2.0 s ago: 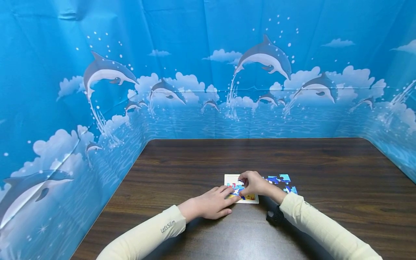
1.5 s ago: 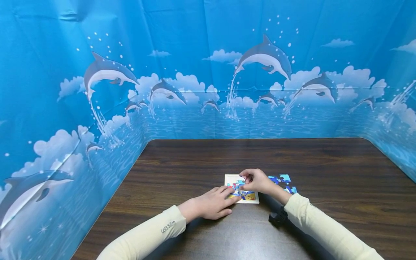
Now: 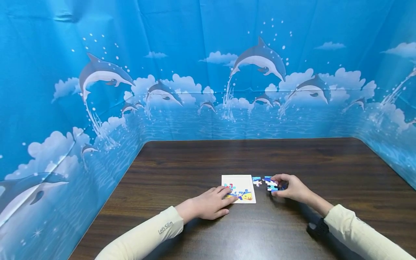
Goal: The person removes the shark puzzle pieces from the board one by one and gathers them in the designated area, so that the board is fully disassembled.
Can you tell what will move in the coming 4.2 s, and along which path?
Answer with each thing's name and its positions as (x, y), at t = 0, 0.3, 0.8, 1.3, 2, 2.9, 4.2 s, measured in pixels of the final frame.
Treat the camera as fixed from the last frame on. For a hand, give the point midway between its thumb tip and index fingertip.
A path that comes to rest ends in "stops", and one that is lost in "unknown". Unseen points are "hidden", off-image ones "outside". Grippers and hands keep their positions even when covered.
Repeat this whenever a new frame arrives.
light blue and white puzzle piece: (272, 186) (271, 191) (271, 193) stops
right hand: (266, 187) (265, 192) (265, 195) (265, 195) (252, 180) (231, 186) (223, 190)

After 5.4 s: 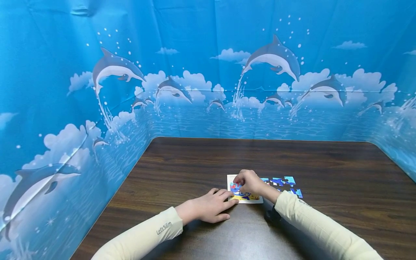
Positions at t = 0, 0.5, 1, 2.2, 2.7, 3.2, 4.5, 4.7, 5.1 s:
red and blue puzzle piece: (236, 187) (244, 180) (262, 180) (271, 191) (270, 195) stops
right hand: (233, 187) (240, 182) (258, 182) (269, 191) (266, 195) (266, 194) (263, 186) (260, 184) (255, 186)

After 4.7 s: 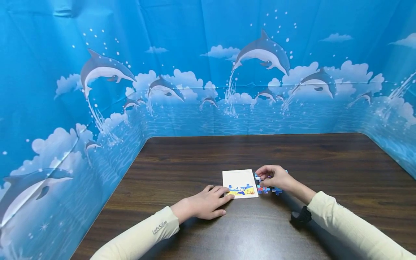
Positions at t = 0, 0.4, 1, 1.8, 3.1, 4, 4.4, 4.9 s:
right hand: (254, 180) (249, 181) (245, 187) (245, 190) stops

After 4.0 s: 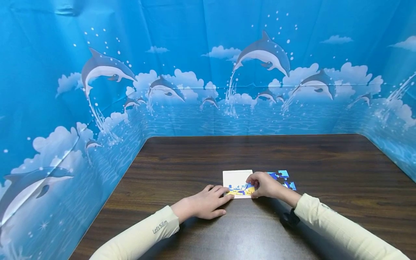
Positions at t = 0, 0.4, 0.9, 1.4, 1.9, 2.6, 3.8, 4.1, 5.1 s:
yellow fish corner puzzle piece: (250, 190) (249, 190) (249, 191) (249, 191) (249, 191) (249, 191) (272, 188) (287, 195) (295, 201)
right hand: (244, 191) (242, 190) (242, 190) (242, 192) (242, 192) (243, 192) (266, 188) (283, 195) (292, 198)

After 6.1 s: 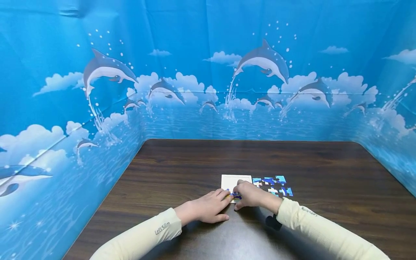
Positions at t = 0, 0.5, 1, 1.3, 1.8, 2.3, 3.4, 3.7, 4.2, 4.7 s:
blue, white and yellow edge puzzle piece: (237, 196) (236, 195) (237, 194) (235, 194) (236, 194) (235, 193) (260, 195) (268, 198) (271, 205) (275, 206)
right hand: (230, 202) (232, 199) (232, 200) (231, 199) (231, 198) (232, 196) (256, 199) (263, 201) (267, 207) (270, 209)

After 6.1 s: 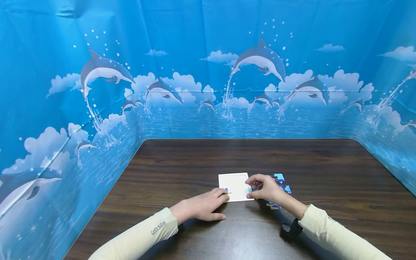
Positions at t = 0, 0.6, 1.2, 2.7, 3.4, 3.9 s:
right hand: (242, 191) (234, 193) (228, 196) (222, 197) stops

